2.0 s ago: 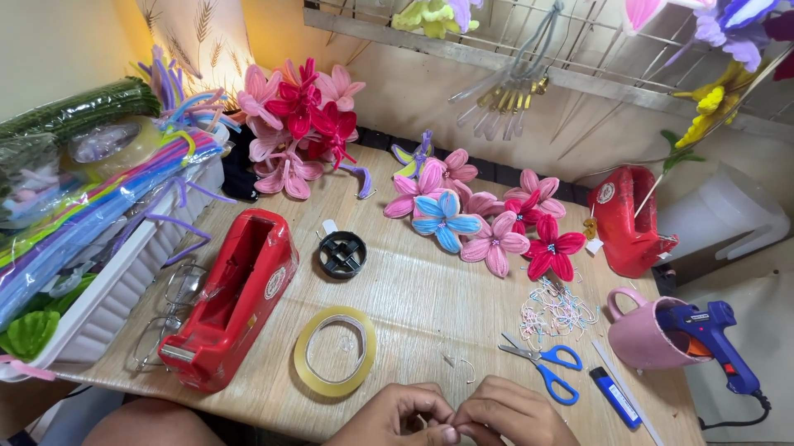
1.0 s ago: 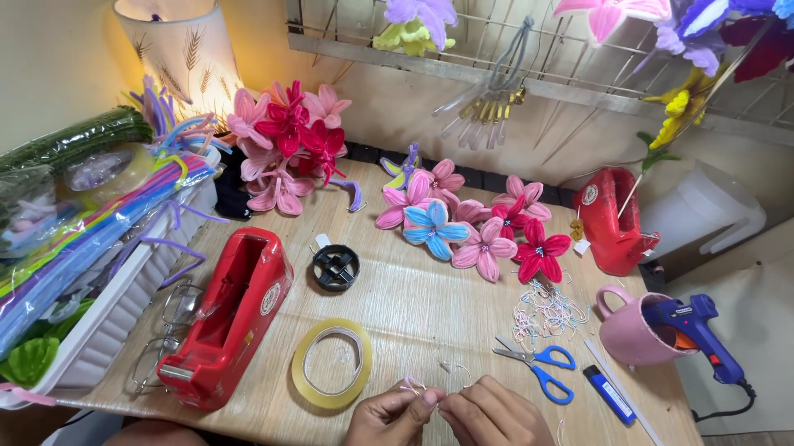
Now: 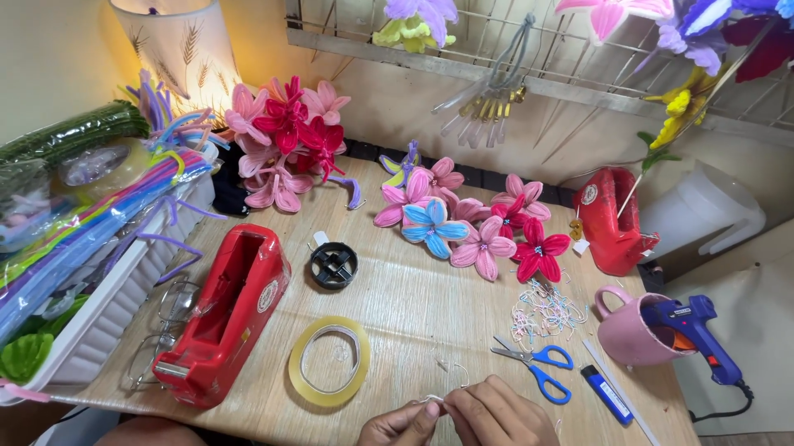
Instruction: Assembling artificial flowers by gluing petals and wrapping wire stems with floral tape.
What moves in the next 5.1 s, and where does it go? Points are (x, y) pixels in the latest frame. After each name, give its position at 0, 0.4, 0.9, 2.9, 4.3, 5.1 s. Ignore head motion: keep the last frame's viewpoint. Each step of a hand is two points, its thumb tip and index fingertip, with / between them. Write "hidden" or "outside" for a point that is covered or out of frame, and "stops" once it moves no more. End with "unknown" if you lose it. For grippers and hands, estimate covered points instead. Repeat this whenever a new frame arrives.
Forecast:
small bundle of pink and white flower stamens: (434, 399) (420, 393) (422, 394) hidden (428, 399) (443, 433)
left hand: (436, 406)/(448, 402) (430, 397)/(436, 410) (422, 387)/(428, 395) outside (433, 392)/(431, 402) (449, 440)/outside
right hand: (447, 396)/(454, 396) (436, 401)/(441, 404) (448, 408)/(450, 416) (449, 444)/outside (451, 416)/(452, 428) (442, 425)/(444, 421)

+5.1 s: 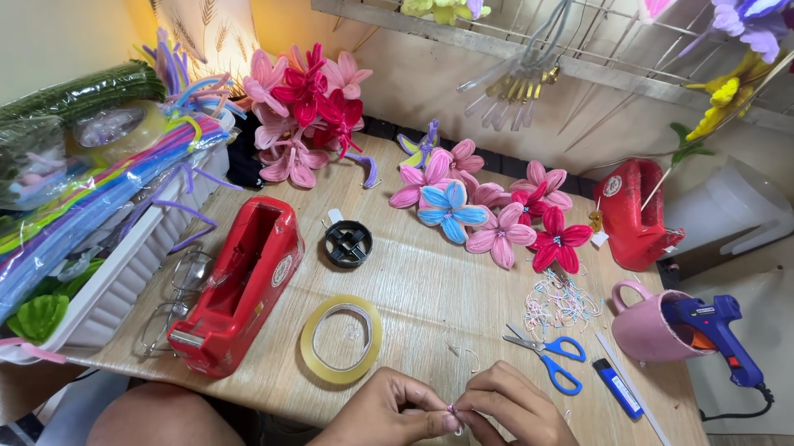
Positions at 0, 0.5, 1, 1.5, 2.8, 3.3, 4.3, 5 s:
small bundle of pink and white flower stamens: (455, 418) (450, 412) (445, 407) (440, 401) (455, 414) (449, 431) hidden (447, 406)
left hand: (459, 425)/(451, 433) outside (437, 412)/(419, 421) (439, 407)/(418, 418) (460, 421)/(463, 401) (457, 431)/(453, 427) (445, 421)/(438, 430) (445, 412)/(447, 417)
right hand: (456, 410)/(459, 406) outside/(443, 440) (449, 402)/(443, 409) (450, 412)/(434, 394) (457, 417)/(449, 422) (469, 425)/(450, 398) (450, 413)/(463, 421) (505, 381)/(511, 401)

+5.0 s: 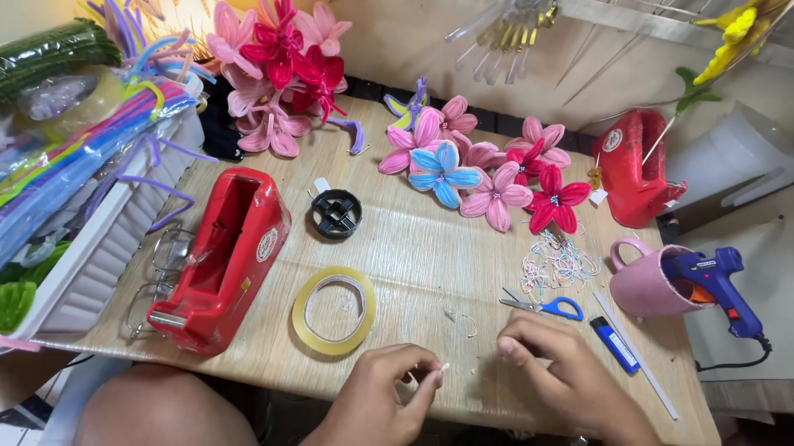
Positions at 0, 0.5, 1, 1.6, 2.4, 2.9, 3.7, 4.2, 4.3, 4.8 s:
small bundle of pink and white flower stamens: (443, 369) (448, 370) (451, 384) (456, 388) (452, 386) (457, 416) (459, 418) (452, 402) stops
left hand: (441, 376)/(443, 381) (445, 377)/(448, 382) (447, 388)/(446, 404) (453, 395)/(455, 403) (452, 392)/(453, 404) (448, 416)/(459, 430) (455, 418)/(459, 427) (447, 402)/(449, 421) (448, 406)/(450, 422) (450, 402)/(453, 404)
right hand: (501, 343)/(508, 362) (470, 392)/(476, 394) (478, 416)/(490, 425) (474, 416)/(495, 415) (468, 404)/(466, 384) (456, 434)/(446, 387) (448, 425)/(452, 391) (451, 412)/(451, 404) (449, 409)/(449, 407) (463, 394)/(460, 399)

